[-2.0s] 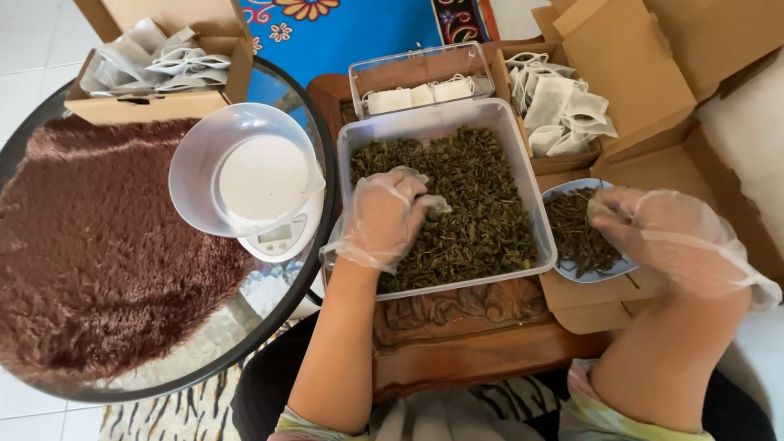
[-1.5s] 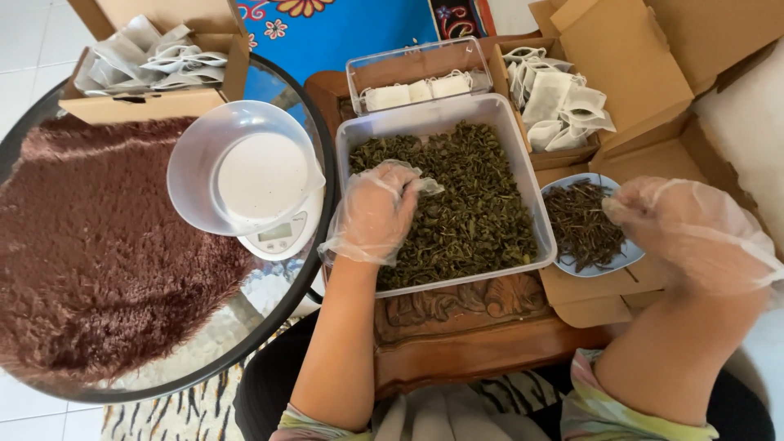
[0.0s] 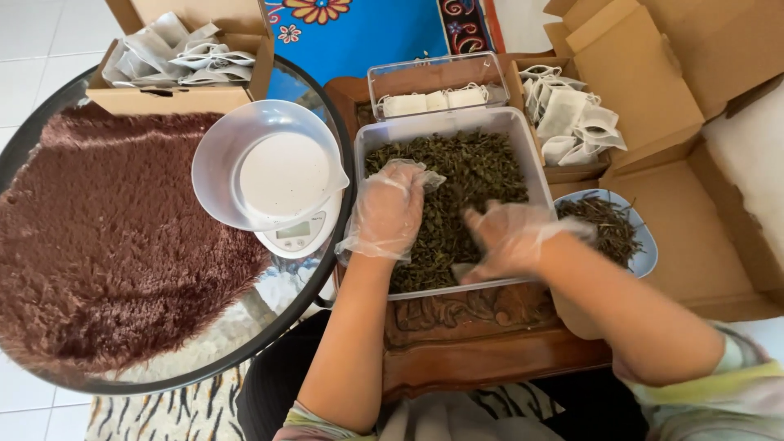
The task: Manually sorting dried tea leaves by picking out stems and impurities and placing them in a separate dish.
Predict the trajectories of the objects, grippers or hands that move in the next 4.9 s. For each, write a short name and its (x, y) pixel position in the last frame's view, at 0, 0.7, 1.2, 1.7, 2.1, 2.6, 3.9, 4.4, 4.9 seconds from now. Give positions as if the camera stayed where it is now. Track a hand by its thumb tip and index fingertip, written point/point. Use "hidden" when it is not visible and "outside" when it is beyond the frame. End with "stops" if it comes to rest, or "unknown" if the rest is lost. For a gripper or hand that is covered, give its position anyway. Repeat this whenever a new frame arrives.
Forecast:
dried green tea leaves: (451, 206) (452, 214) (454, 213) (452, 211) (455, 211) (455, 213) (467, 209) (466, 212) (464, 198)
left hand: (422, 177)/(422, 174) (422, 182)/(421, 176) (419, 179)/(419, 172) (434, 200)/(443, 190) (422, 207)/(428, 196) (429, 187)/(428, 190) (459, 206)/(449, 188) (420, 171)/(422, 163) (404, 163)/(413, 161)
right hand: (462, 300)/(474, 217) (462, 189)/(467, 138) (494, 159)/(484, 142) (460, 187)/(444, 170) (461, 163)/(453, 156) (462, 166)/(464, 137) (597, 191)/(609, 214) (631, 203)/(638, 234) (424, 284)/(400, 225)

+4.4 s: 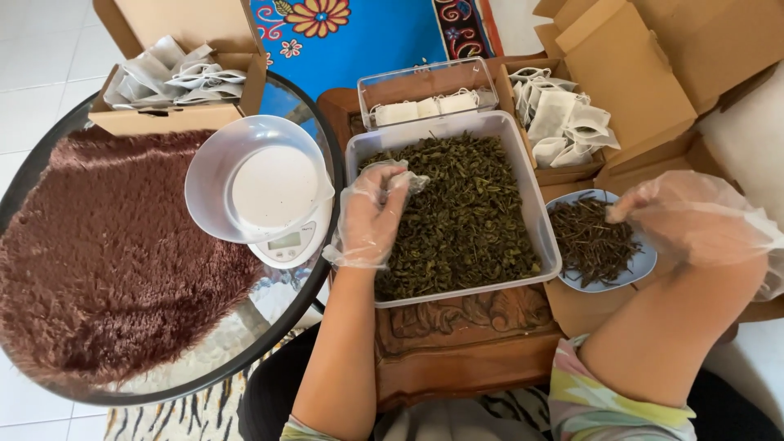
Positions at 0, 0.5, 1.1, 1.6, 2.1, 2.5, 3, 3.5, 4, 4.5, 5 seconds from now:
left hand: (402, 179)/(405, 171) (386, 171)/(396, 169) (383, 172)/(393, 169) (388, 173)/(397, 171) (393, 175)/(399, 178) stops
right hand: (619, 202)/(629, 232) (412, 291)/(387, 233) (468, 193)/(464, 140) (417, 269)/(416, 246) (455, 204)/(444, 186) (422, 289)/(414, 235) (444, 189)/(440, 151) (393, 299)/(379, 250) (427, 276)/(399, 254) (465, 185)/(455, 133) (480, 179)/(464, 153)

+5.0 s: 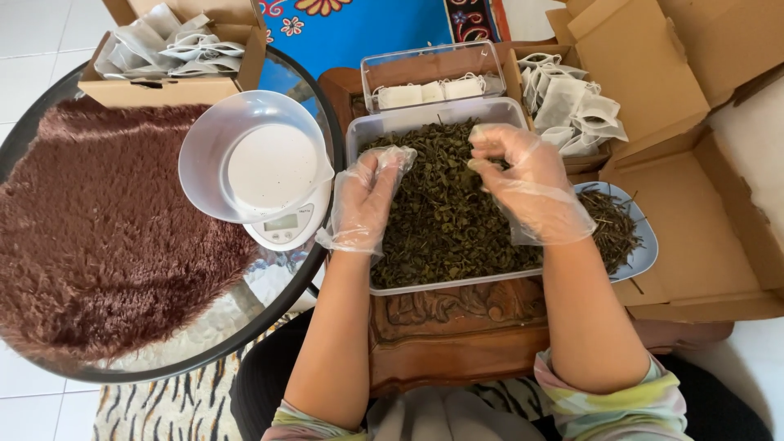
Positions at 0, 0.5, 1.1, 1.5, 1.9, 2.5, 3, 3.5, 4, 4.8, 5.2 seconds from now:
left hand: (395, 160)/(402, 158) (396, 163)/(404, 160) (437, 203)/(436, 189) (417, 216)/(422, 214) (416, 190)/(415, 161) (429, 189)/(428, 174) (410, 168)/(414, 166) (421, 177)/(424, 177) (417, 176)/(422, 177) (429, 231)/(437, 197) (419, 228)/(437, 216)
right hand: (485, 164)/(470, 136) (470, 185)/(464, 167) (461, 183)/(463, 172) (476, 179)/(471, 174) (457, 173)/(448, 161) (469, 149)/(460, 147) (487, 188)/(472, 187) (451, 202)/(448, 198) (461, 169)/(455, 167) (471, 155)/(464, 148) (462, 188)/(448, 153)

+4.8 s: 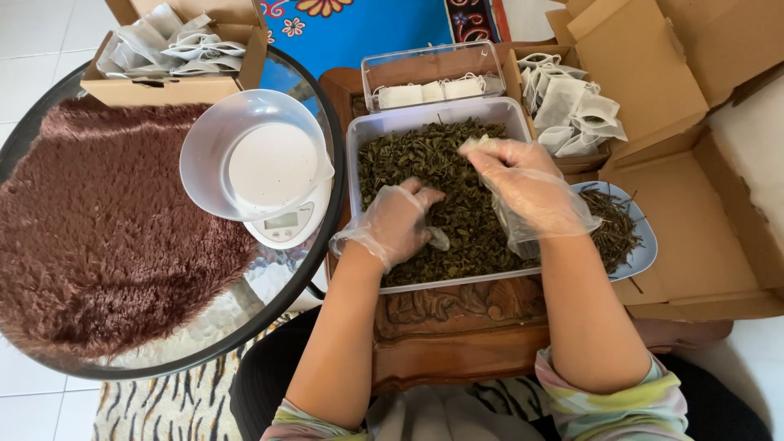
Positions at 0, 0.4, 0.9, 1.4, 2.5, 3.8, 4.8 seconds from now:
left hand: (430, 232)/(438, 198) (420, 229)/(437, 217) (421, 203)/(438, 185) (428, 200)/(434, 183) (420, 185)/(428, 178) (435, 231)/(437, 215) (450, 203)/(440, 202)
right hand: (472, 156)/(465, 150) (463, 189)/(449, 154) (468, 202)/(457, 193) (467, 173)/(464, 163) (526, 159)/(523, 170) (473, 181)/(471, 180) (450, 184)/(445, 185)

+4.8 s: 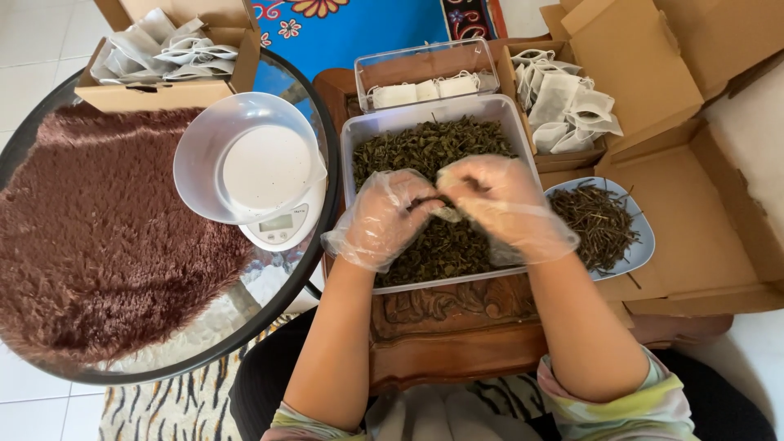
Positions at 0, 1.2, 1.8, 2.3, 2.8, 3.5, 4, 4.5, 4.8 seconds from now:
left hand: (445, 201)/(435, 200) (405, 180)/(414, 178) (402, 175)/(410, 174) (383, 163)/(400, 158) (390, 164)/(404, 164) (387, 164)/(402, 166) stops
right hand: (444, 182)/(439, 182) (486, 184)/(488, 185) (506, 175)/(507, 161) (500, 201)/(507, 183) (365, 296)/(388, 216) (417, 204)/(402, 169) (457, 153)/(452, 122) (393, 281)/(387, 219) (409, 264)/(394, 244)

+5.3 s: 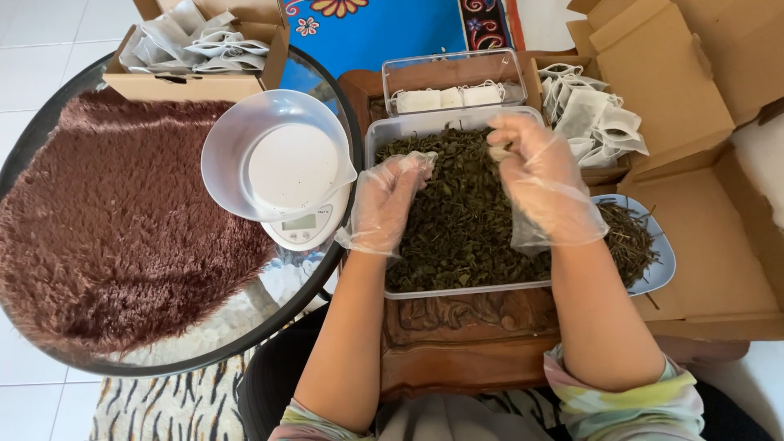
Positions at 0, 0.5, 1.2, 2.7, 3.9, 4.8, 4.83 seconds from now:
dried green tea leaves: (463, 211) (460, 212) (460, 212) (460, 212) (464, 206) (458, 194) (458, 194)
left hand: (417, 165)/(429, 175) (416, 165)/(428, 172) (416, 167)/(429, 172) (428, 180)/(432, 183) (439, 227)/(437, 230) (455, 262)/(442, 221) (455, 263)/(441, 223)
right hand: (502, 160)/(487, 122) (482, 154)/(480, 138) (462, 200)/(465, 196) (473, 161)/(471, 146) (596, 187)/(578, 180) (456, 265)/(458, 217) (460, 263)/(460, 218)

